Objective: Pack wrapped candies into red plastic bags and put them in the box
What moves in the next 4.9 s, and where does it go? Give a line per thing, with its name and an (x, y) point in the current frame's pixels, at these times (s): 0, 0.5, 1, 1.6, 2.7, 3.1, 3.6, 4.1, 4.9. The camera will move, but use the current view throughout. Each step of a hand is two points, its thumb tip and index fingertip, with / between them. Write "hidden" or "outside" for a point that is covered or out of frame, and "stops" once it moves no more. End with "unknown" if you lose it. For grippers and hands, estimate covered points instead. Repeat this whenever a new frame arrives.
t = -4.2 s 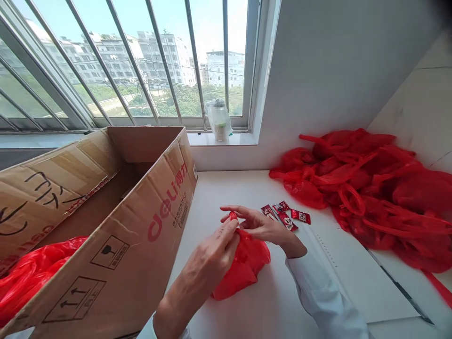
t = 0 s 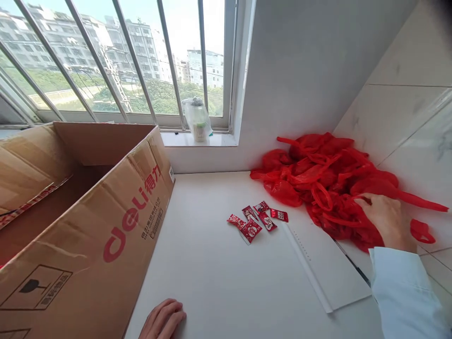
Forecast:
red plastic bag of candies: (355, 217) (318, 194) (208, 254) (207, 250) (210, 252) (210, 253) (214, 242) (216, 232) (213, 238)
right hand: (358, 200)/(360, 198) (367, 158)/(355, 157) (219, 222)/(215, 210) (215, 236)/(212, 224) (251, 234)/(252, 237) (220, 230)/(217, 229) (241, 217)/(244, 216) (234, 226)/(232, 208) (253, 218)/(249, 198)

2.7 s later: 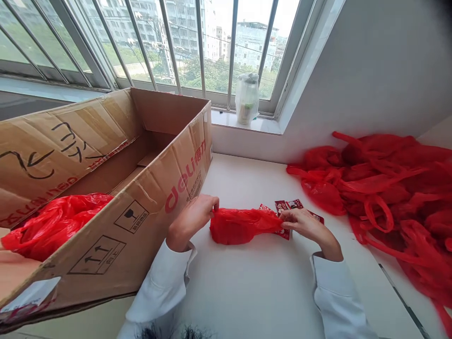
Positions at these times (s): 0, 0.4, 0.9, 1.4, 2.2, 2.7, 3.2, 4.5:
red plastic bag of candies: (240, 226) (241, 227) (248, 219) (256, 210) (251, 215) (238, 233) (232, 217) (237, 252)
left hand: (210, 214)/(217, 215) (238, 209)/(243, 215) (214, 198)/(225, 200) (256, 210)/(265, 210) (229, 204)/(231, 215) (216, 256)/(220, 268) (218, 229)/(228, 218) (204, 241)/(222, 228)
right hand: (282, 222)/(282, 225) (253, 210)/(249, 208) (278, 203)/(281, 203) (274, 210)/(271, 192) (292, 207)/(291, 186) (256, 232)/(252, 224) (257, 217)/(246, 218) (270, 250)/(266, 260)

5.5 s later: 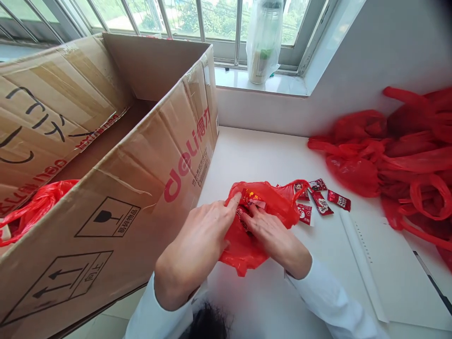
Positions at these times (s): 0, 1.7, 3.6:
red plastic bag of candies: (253, 224) (257, 222) (260, 243)
left hand: (215, 226)/(238, 214) (224, 232)/(241, 191) (219, 251)/(244, 203)
right hand: (253, 226)/(240, 215) (299, 209)/(298, 205) (260, 230)/(253, 237)

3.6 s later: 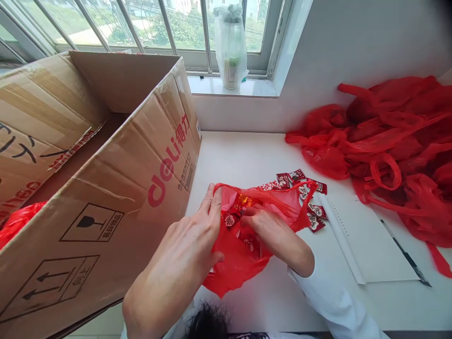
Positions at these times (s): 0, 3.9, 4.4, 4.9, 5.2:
red plastic bag of candies: (246, 235) (252, 219) (261, 218) (243, 214) (250, 230)
left hand: (206, 247)/(226, 200) (213, 202)/(134, 125) (252, 206)/(253, 217) (282, 236)/(293, 241) (263, 199)/(276, 220)
right hand: (247, 224)/(242, 232) (327, 171)/(334, 154) (358, 185)/(354, 183) (276, 291)/(252, 275) (293, 219)/(284, 222)

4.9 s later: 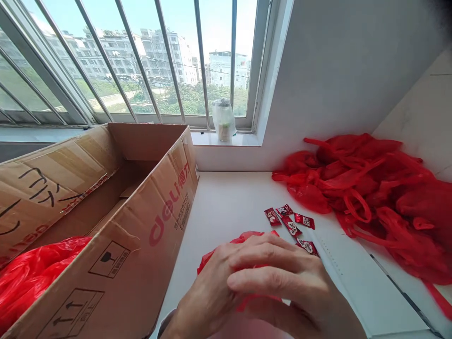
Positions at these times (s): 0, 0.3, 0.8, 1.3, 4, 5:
red plastic bag of candies: (240, 254) (248, 274) (255, 272) (253, 279) (167, 231) hidden
left hand: (263, 266)/(274, 273) (247, 234)/(259, 253) (243, 245)/(254, 252) (230, 274)/(230, 297) unknown
right hand: (249, 301)/(232, 286) (269, 251)/(261, 253) (246, 234)/(227, 231) (263, 240)/(254, 241) unknown

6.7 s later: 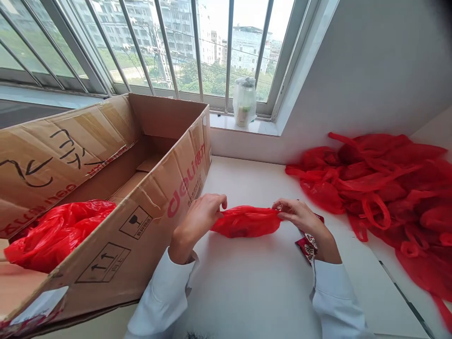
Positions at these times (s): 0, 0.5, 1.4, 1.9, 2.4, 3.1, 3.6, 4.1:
red plastic bag of candies: (246, 221) (248, 225) (247, 226) (245, 227) (256, 251) (260, 250) (263, 247) (263, 241)
left hand: (217, 212)/(224, 213) (235, 215)/(241, 221) (249, 218)/(241, 230) (216, 249)/(216, 266) (210, 282)/(224, 301) (221, 266)/(221, 291) (230, 268)/(225, 291) (226, 257)/(227, 281)
right hand: (277, 213)/(273, 213) (256, 210)/(253, 213) (270, 212)/(256, 214) (264, 243)/(261, 204) (289, 265)/(273, 245) (284, 268)/(286, 265) (285, 254)/(279, 262) (277, 238)/(269, 236)

